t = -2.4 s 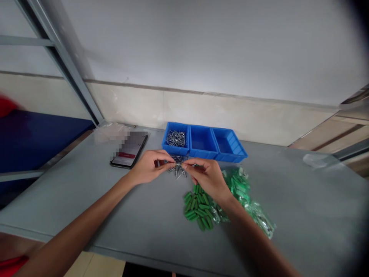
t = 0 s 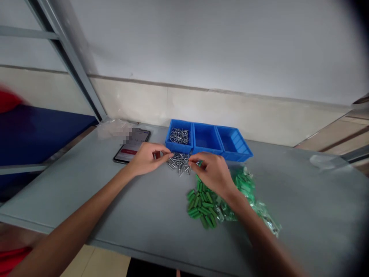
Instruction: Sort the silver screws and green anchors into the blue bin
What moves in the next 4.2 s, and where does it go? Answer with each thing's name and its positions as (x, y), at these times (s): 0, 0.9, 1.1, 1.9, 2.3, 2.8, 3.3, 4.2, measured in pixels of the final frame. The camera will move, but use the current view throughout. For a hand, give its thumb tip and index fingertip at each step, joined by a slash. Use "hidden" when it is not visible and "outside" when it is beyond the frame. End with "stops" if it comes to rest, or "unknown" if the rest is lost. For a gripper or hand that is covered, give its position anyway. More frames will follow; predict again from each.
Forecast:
left hand: (173, 155)/(173, 157) (175, 160)/(175, 161) (175, 159)/(175, 162) (177, 157)/(178, 159) (180, 161)/(178, 163) (179, 158)/(179, 161) (181, 162)/(180, 164) (178, 156)/(178, 161)
right hand: (193, 162)/(189, 161) (191, 160)/(188, 159) (190, 161)/(188, 160) (186, 161)/(184, 164) (191, 157)/(187, 155) (194, 156)/(189, 155) stops

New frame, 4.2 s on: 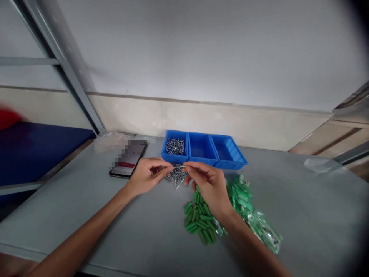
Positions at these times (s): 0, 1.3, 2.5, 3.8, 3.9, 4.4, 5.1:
left hand: (173, 169)/(174, 173) (166, 162)/(165, 167) (173, 168)/(174, 170) (176, 175)/(176, 179) (176, 176)/(176, 180) (173, 170)/(174, 172) (175, 173)/(176, 176)
right hand: (188, 168)/(184, 165) (216, 142)/(225, 124) (183, 168)/(181, 168) (188, 166)/(184, 165) (186, 167)/(183, 166) (184, 174)/(181, 171) (187, 169)/(184, 167)

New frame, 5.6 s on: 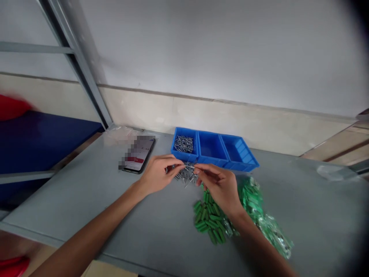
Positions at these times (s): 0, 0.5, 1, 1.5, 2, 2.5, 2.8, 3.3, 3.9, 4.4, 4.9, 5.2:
silver screw: (189, 166) (231, 123) hidden hidden hidden hidden hidden hidden hidden hidden hidden hidden
silver screw: hidden hidden hidden (189, 183) (190, 181) (192, 169) (192, 168) (193, 171) (193, 166) (189, 167) (211, 119) hidden
left hand: (184, 167)/(185, 167) (179, 162)/(180, 161) (178, 163)/(179, 165) (185, 186)/(187, 187) (184, 180)/(188, 181) (186, 172)/(187, 172) (186, 170)/(186, 173) (188, 177)/(189, 180) (188, 171)/(188, 176) (184, 165)/(182, 171) (179, 160)/(171, 170) (185, 172)/(173, 169)
right hand: (197, 171)/(194, 168) (233, 138)/(230, 128) (201, 171)/(196, 171) (198, 181)/(194, 184) (198, 182)/(195, 183) (201, 170)/(199, 173) (201, 170)/(199, 171) (203, 169)/(197, 167) (203, 171)/(195, 163) (200, 173)/(194, 169) (221, 135)/(212, 128) (207, 148)/(200, 144)

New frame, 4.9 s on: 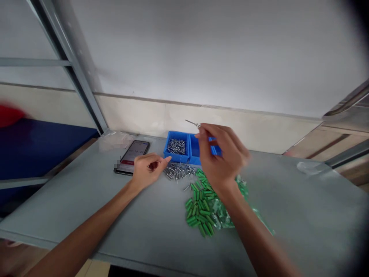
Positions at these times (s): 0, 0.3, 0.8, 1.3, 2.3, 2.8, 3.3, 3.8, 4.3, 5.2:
silver screw: (187, 187) (187, 187) (179, 184) (180, 171) (181, 170) (179, 171) (179, 173) (179, 174) hidden hidden
left hand: (169, 160)/(162, 170) (175, 171)/(165, 169) (180, 177)/(169, 175) (178, 174)/(169, 175) (179, 172)/(180, 175) (175, 169)/(180, 170) (177, 174)/(179, 172) (178, 177)/(178, 180) (175, 171)/(175, 170) (173, 170)/(174, 170)
right hand: (201, 137)/(194, 130) (194, 149)/(188, 146) (192, 191)/(186, 195) (187, 174)/(178, 169) (187, 172)/(185, 170) (184, 175)/(182, 175) (184, 175)/(182, 177) (184, 174)/(181, 174) (187, 136)/(184, 132) (192, 187)/(194, 191)

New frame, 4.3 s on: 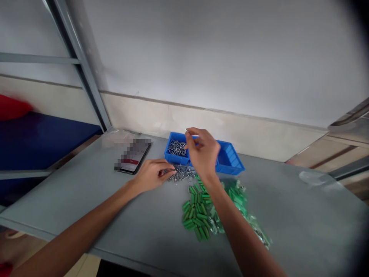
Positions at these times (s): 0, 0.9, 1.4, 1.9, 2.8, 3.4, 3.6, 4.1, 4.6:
silver screw: hidden hidden (181, 187) (183, 180) (181, 173) stops
left hand: (175, 173)/(175, 171) (174, 172)/(174, 172) (173, 172)/(175, 172) (180, 182)/(184, 182) (180, 175)/(179, 176) (180, 177)/(177, 177) (180, 178)/(178, 178) (181, 178)/(180, 179) (181, 177)/(182, 178)
right hand: (189, 139)/(187, 134) (191, 189)/(193, 194) (187, 187)/(187, 191) (187, 181)/(185, 183) (187, 175)/(184, 177) (187, 175)/(182, 175) stops

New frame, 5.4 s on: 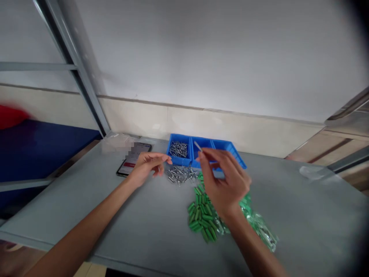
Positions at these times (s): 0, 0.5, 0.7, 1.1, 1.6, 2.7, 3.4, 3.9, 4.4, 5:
silver screw: hidden hidden hidden hidden (176, 181) (182, 170) (183, 175) (179, 173) (183, 197) (173, 193)
left hand: (168, 158)/(171, 161) (171, 161)/(173, 165) (175, 167)/(175, 171) (176, 167)/(175, 172) (175, 167)/(175, 173) (181, 172)/(180, 174) (183, 178)/(181, 182) (181, 174)/(182, 175) (177, 170)/(179, 170) (179, 175)/(179, 176)
right hand: (200, 155)/(195, 148) (190, 176)/(186, 177) (184, 181)/(181, 179) (180, 178)/(179, 176) (182, 178)/(178, 177) (188, 169)/(185, 170) (185, 169)/(187, 177) (184, 175)/(181, 177) (194, 171)/(191, 171) (180, 196)/(179, 197)

